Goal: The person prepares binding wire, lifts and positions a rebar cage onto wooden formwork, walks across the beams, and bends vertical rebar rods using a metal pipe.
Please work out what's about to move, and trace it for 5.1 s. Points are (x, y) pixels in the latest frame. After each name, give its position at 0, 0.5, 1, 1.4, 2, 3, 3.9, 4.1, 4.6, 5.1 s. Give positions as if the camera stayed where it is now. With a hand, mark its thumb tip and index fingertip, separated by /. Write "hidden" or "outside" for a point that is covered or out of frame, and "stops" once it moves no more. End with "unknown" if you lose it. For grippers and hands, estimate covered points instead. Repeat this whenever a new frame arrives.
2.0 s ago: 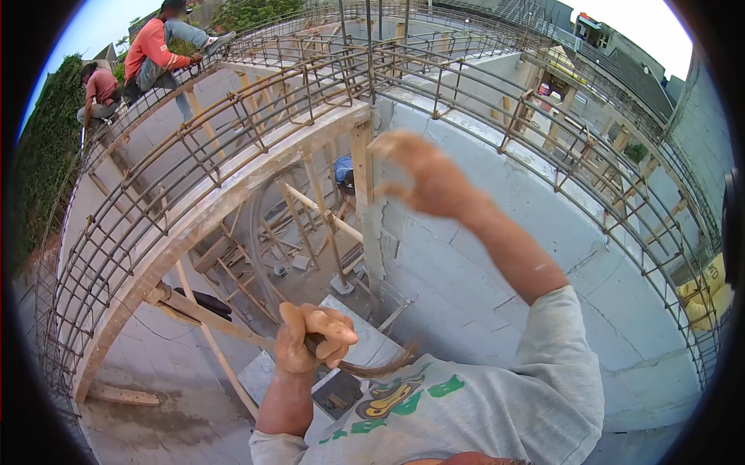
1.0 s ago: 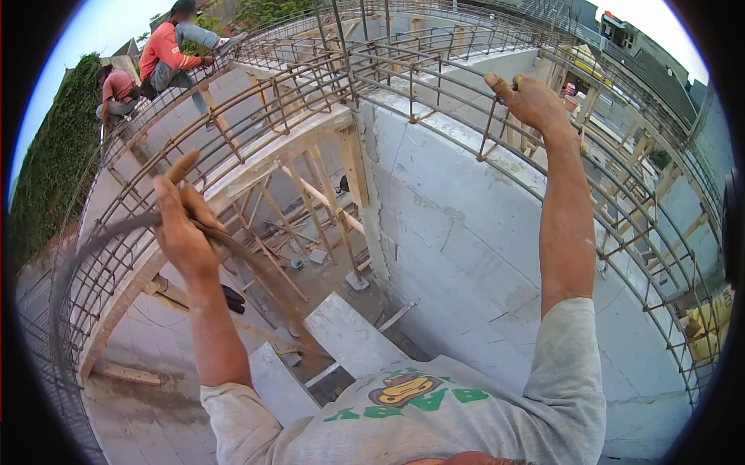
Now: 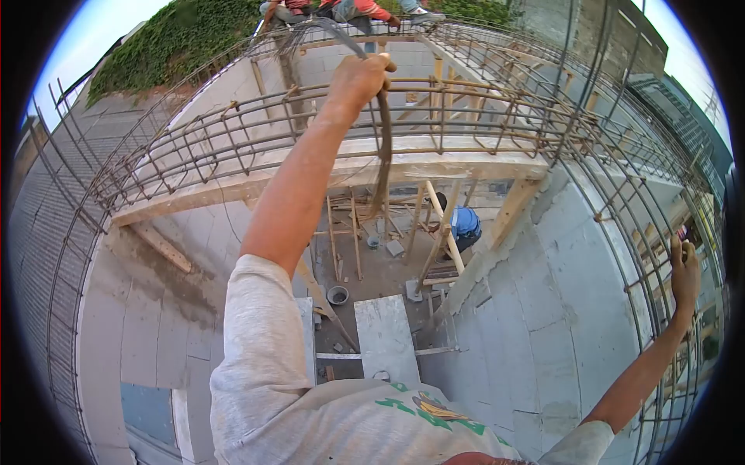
curved bundle of binding wire: (370, 64) (367, 68) (373, 70) (374, 78) (373, 76) (360, 77) (357, 77) (354, 80) (354, 84) (362, 89)
left hand: (384, 59)/(391, 72) (378, 75)/(361, 82) (382, 82)/(366, 93) (379, 83)/(367, 93) (377, 81)/(366, 91) (379, 75)/(357, 84) (381, 75)/(378, 75) (377, 75)/(373, 74) (372, 76)/(372, 73) (372, 70)/(372, 61)
right hand: (676, 239)/(683, 247) (677, 241)/(684, 245) (678, 240)/(683, 248) (677, 240)/(681, 248) (678, 241)/(683, 247) (672, 240)/(683, 259) (637, 168)/(646, 166) (588, 95)/(600, 93) (534, 55)/(542, 58) (514, 83)/(518, 88)

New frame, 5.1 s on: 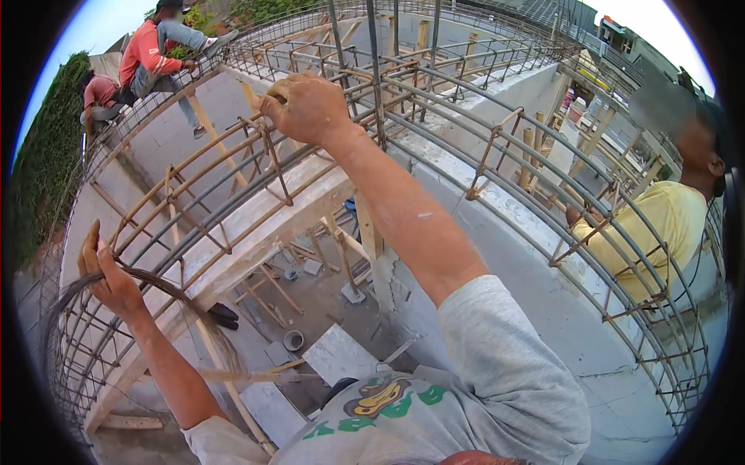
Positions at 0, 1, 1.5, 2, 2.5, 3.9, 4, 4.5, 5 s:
curved bundle of binding wire: (105, 274) (301, 306) (437, 353) (449, 408) (455, 457) (359, 390) (361, 365) (307, 333) (318, 322)
left hand: (97, 249)/(96, 228) (331, 270)/(341, 249) (420, 417)/(425, 382) (427, 420)/(415, 410) (467, 447)/(440, 437) (283, 443)/(290, 438) (305, 436)/(313, 434) outside/(394, 438) (291, 411)/(301, 410)
right hand: (256, 104)/(275, 99) (337, 318)/(334, 261) (441, 362)/(453, 364) (468, 422)/(475, 427) outside (477, 392)/(467, 391) (474, 370)/(457, 376) (353, 337)/(359, 345) (409, 339)/(414, 328)

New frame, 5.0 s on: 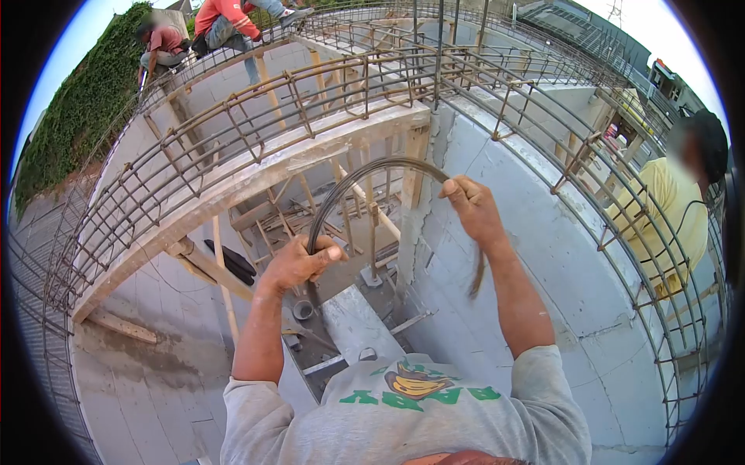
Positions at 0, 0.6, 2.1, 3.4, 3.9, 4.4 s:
curved bundle of binding wire: (384, 163) (407, 212) (225, 78) (241, 75) (241, 85) (241, 92)
left hand: (336, 243)/(337, 261) (363, 248)/(342, 222) (237, 59)/(236, 46) (257, 81)/(256, 95) (247, 67)/(253, 67) (242, 45)/(283, 48)
right hand: (445, 187)/(447, 196) (428, 233)/(434, 252) (576, 123)/(591, 120) (590, 120)/(603, 140) (608, 117)/(614, 133) (704, 202)/(702, 220)

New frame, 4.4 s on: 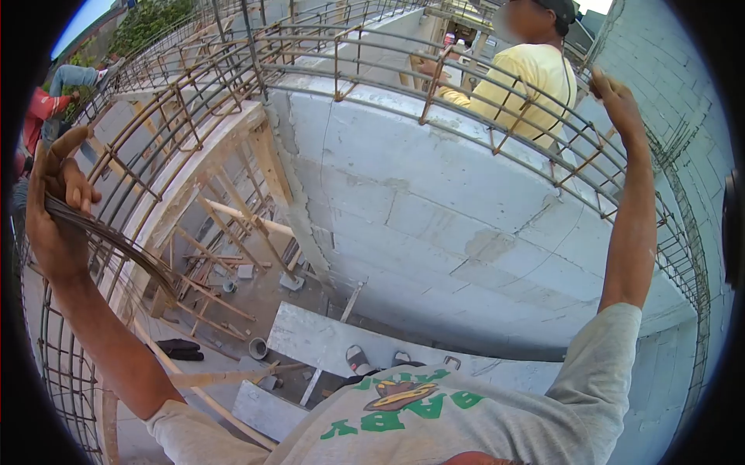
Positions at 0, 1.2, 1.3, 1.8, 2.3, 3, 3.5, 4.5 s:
curved bundle of binding wire: (64, 212) (495, 61) (486, 70) (509, 65) (482, 75) (477, 77) (468, 79) (474, 75)
left hand: (43, 158)/(80, 132) (502, 55)/(491, 68) (496, 56)/(483, 64) (516, 70)/(498, 71) (484, 74)/(472, 71) (473, 55)/(469, 54) (473, 45)/(469, 45) (500, 88)/(479, 89)
right hand: (594, 71)/(594, 86) (653, 164)/(651, 180) (653, 162)/(647, 175) (632, 155)/(630, 171) (632, 157)/(634, 177) (634, 154)/(635, 176) (637, 166)/(632, 173) (641, 153)/(640, 159)

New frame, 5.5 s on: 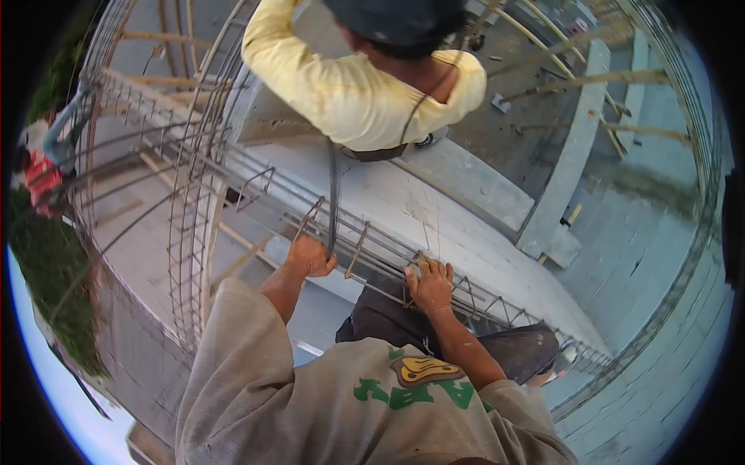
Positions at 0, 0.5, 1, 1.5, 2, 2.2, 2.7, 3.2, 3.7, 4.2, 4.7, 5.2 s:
curved bundle of binding wire: (333, 227) (335, 222) (331, 223) (331, 228) (331, 233) (330, 236) (329, 238) (278, 287) outside (110, 355) (86, 267) (129, 265)
left hand: (334, 256)/(318, 257) (332, 258)/(318, 260) (332, 254)/(320, 253) (330, 257)/(316, 259) (332, 257)/(320, 258) (330, 258)/(317, 261) (330, 254)/(324, 258) (285, 303)/(302, 320) (240, 462)/outside (104, 347)/(121, 350) (80, 273)/(100, 278) (136, 286)/(140, 296)
right hand: (409, 273)/(423, 262) (415, 281)/(415, 257) (418, 275)/(412, 254) (419, 277)/(412, 254) (416, 278)/(412, 255) (408, 281)/(413, 257) (30, 224)/(30, 197) (40, 218)/(46, 201) (41, 202)/(49, 190) (41, 202)/(44, 194) (47, 202)/(51, 190) unknown

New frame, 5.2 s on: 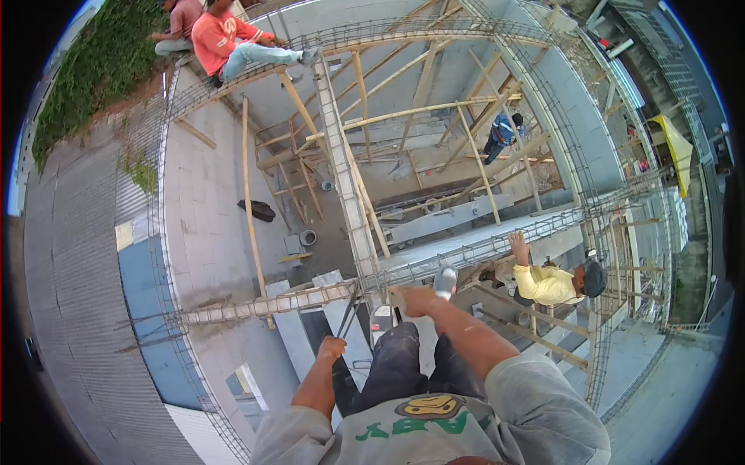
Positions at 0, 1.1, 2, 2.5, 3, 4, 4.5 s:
curved bundle of binding wire: (341, 331) (335, 340) (222, 148) (439, 102) (503, 114) (433, 99) (459, 110)
left hand: (344, 347)/(343, 352) (334, 341)/(331, 346) (255, 146)/(250, 146) (299, 222)/(275, 225) (357, 304)/(360, 326) (298, 214)/(294, 228) (376, 309)/(370, 327)
right hand: (404, 309)/(398, 287) (512, 139)/(515, 135) (314, 112)/(308, 91) (434, 111)/(447, 116) (501, 119)/(510, 136) (434, 95)/(437, 114) (464, 107)/(463, 120)

